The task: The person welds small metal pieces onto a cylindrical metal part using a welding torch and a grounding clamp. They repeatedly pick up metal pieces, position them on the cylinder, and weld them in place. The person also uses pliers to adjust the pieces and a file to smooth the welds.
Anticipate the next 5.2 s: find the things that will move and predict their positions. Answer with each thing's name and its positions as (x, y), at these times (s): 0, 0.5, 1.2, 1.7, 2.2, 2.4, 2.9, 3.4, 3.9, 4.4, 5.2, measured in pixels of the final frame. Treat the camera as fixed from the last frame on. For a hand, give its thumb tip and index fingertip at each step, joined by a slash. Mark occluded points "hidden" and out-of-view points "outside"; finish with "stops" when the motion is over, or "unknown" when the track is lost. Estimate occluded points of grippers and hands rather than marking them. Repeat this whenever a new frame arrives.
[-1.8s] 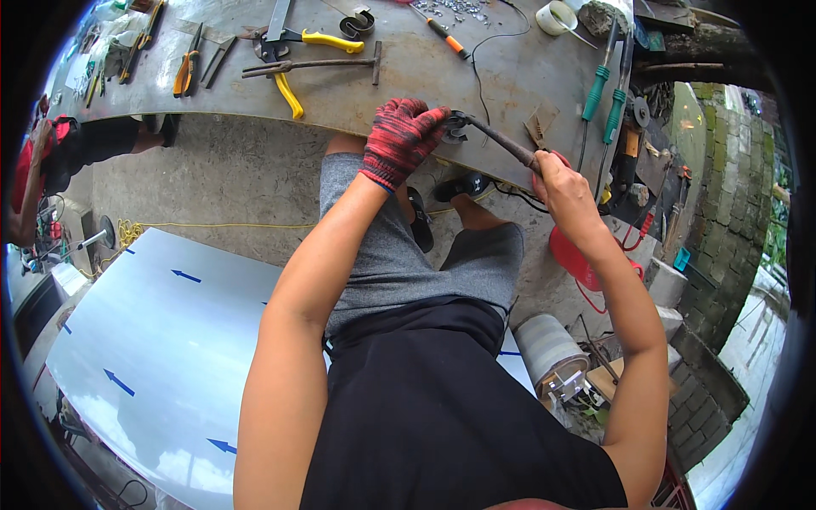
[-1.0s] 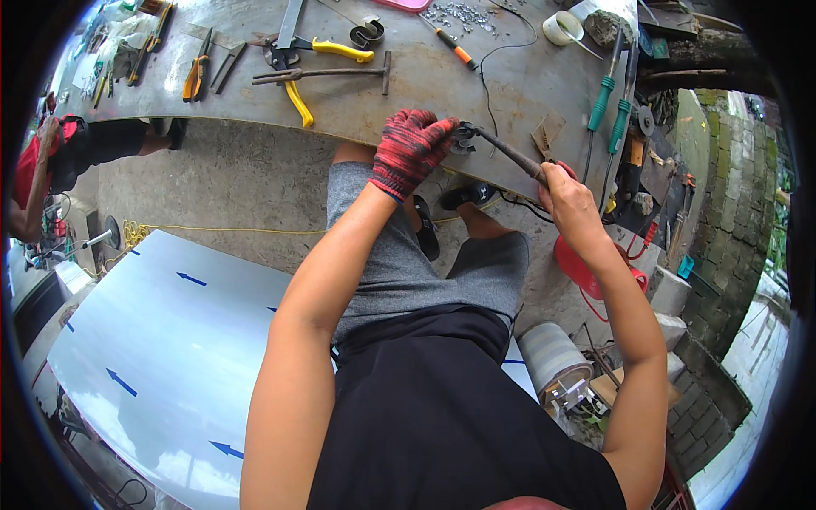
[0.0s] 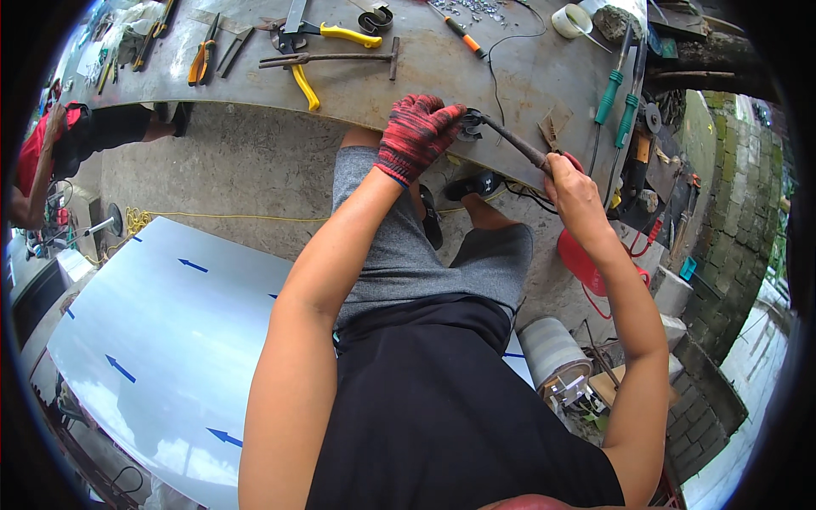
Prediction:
wooden-handled soldering iron: (520, 145) (522, 143) (528, 145) (523, 145) (521, 143) (520, 144) (578, 148) (601, 196) (610, 201) stops
right hand: (550, 176)/(551, 160) (554, 177)/(552, 152) (554, 179)/(555, 156) (554, 178)/(552, 154) (554, 178)/(551, 151) (555, 177)/(551, 151) (590, 195)/(596, 173) (583, 228)/(587, 224) (587, 232)/(587, 229) stops

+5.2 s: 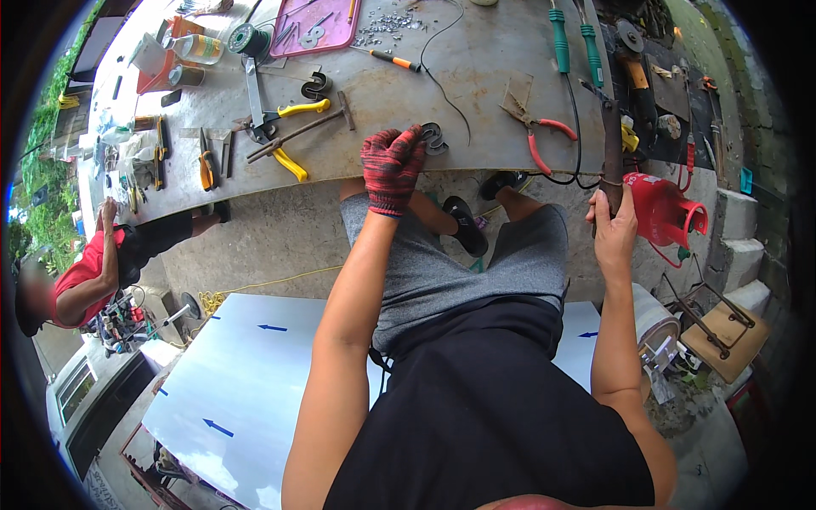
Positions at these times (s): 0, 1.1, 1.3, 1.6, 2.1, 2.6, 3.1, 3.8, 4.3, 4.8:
wooden-handled soldering iron: (612, 148) (702, 98) (696, 91) (691, 88) stops
S-shaped metal piece: (432, 139) (396, 161) (388, 167) (385, 169) (382, 171) (380, 174) (383, 170) (428, 144) (436, 138) (432, 135)
left hand: (423, 146)/(421, 128) (381, 169)/(384, 149) (371, 175)/(375, 156) (369, 177)/(371, 159) (369, 180)/(368, 162) (368, 183)/(365, 164) (369, 181)/(368, 162) (416, 156)/(411, 133) (426, 156)/(410, 133) (424, 147)/(414, 135)
right hand: (600, 191)/(600, 189) (696, 114)/(704, 117) (692, 107)/(698, 110) (687, 103)/(694, 105) (684, 100)/(692, 102) (681, 102)/(691, 103) (680, 103)/(694, 103) (697, 124)/(704, 122) (607, 186)/(615, 171) (539, 208)/(543, 189)

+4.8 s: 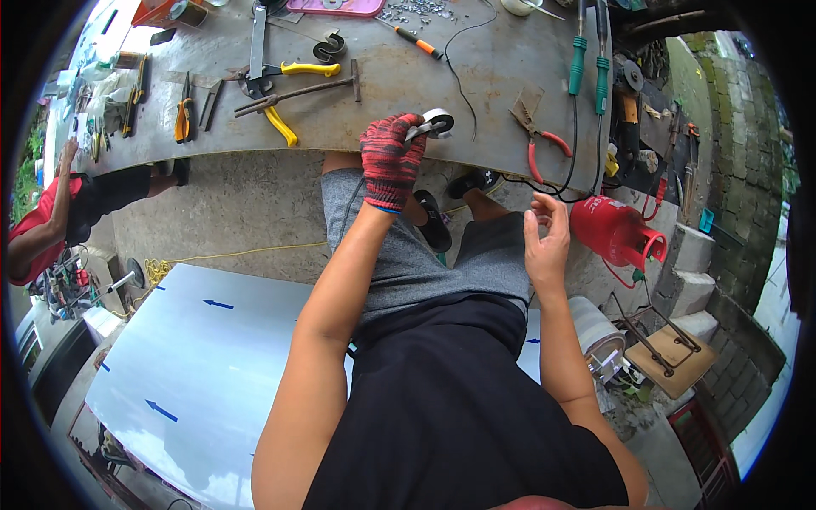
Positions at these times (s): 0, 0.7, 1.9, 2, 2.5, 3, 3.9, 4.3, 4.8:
S-shaped metal piece: (436, 124) (452, 156) (454, 209) (464, 223) (465, 205) (441, 133) stops
left hand: (425, 134)/(419, 120) (429, 169)/(414, 144) (420, 211)/(413, 205) (427, 223)/(425, 225) (435, 213)/(431, 198) (424, 134)/(421, 115) (423, 129)/(420, 111) (431, 141)/(422, 117) (428, 143)/(423, 115)
right hand: (528, 213)/(535, 195) (514, 218)/(525, 194) (463, 229)/(485, 214) (469, 226)/(491, 208) (463, 210)/(488, 187) (458, 175)/(479, 150) (451, 158)/(459, 145) (443, 153)/(450, 151) (444, 154)/(451, 150)

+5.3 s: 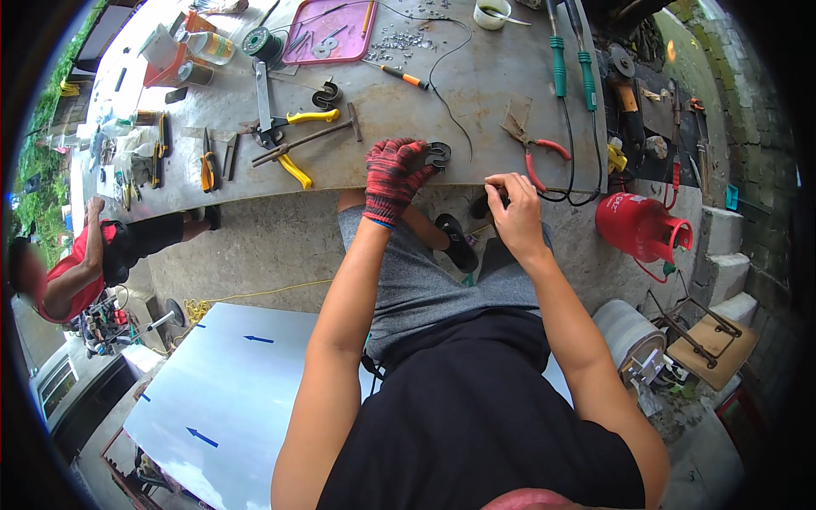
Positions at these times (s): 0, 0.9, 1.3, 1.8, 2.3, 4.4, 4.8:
S-shaped metal piece: (437, 156) (439, 155) (439, 154) (442, 150) (452, 146) (437, 164) (439, 163)
left hand: (434, 171)/(424, 144) (433, 170)/(424, 142) (435, 170)/(426, 144) (438, 167)/(429, 146) (451, 162)/(440, 137) (432, 178)/(424, 151) (433, 179)/(426, 153)
right hand: (489, 188)/(490, 182) (488, 206)/(489, 198) (487, 213)/(487, 204) (369, 280)/(343, 265) (468, 208)/(461, 185) (422, 35)/(414, 32) (407, 27)/(399, 27)

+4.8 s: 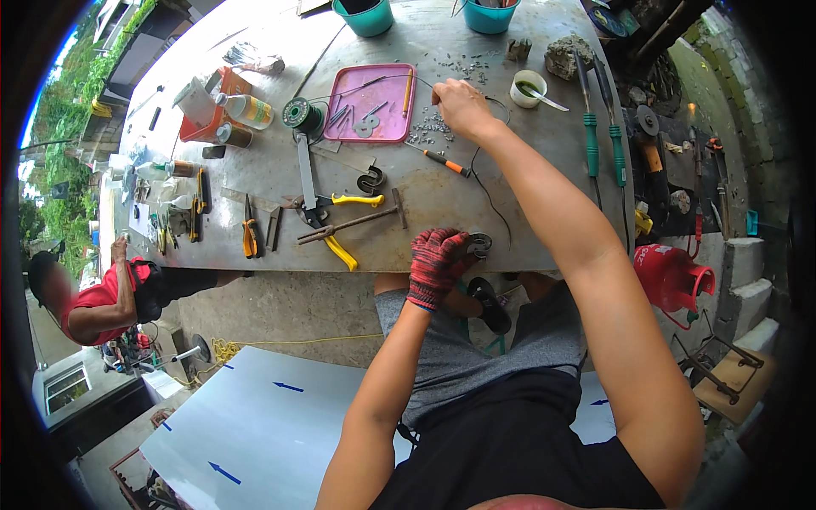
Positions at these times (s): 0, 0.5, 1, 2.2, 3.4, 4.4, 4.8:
right hand: (445, 103)/(437, 102) (445, 106)/(438, 108) (427, 103)/(425, 107) (489, 235)/(489, 226) (489, 234)/(487, 223) (501, 232)/(499, 219) (501, 233)/(501, 222)

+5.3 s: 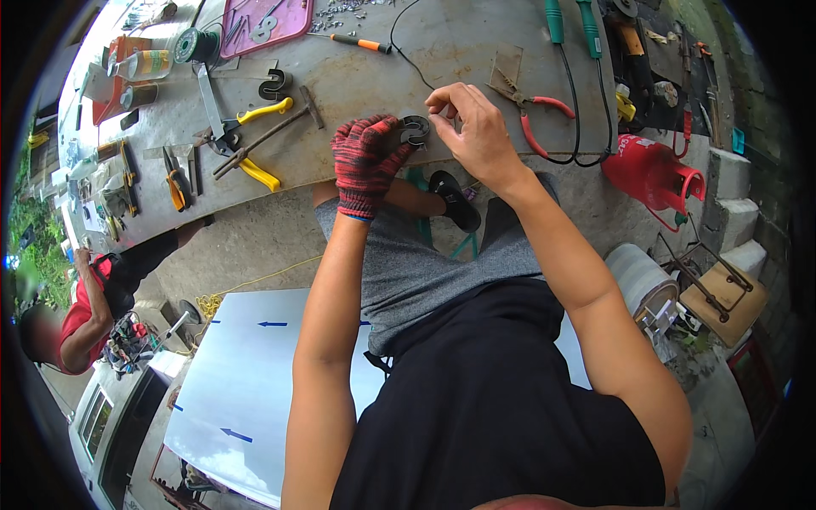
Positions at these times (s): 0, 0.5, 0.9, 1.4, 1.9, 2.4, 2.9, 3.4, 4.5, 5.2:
right hand: (436, 116)/(434, 102) (436, 125)/(437, 114) (437, 130)/(438, 120) (446, 147)/(443, 135) (436, 164)/(431, 146) (446, 131)/(436, 110) (427, 119)/(412, 99) (424, 119)/(407, 98) outside outside

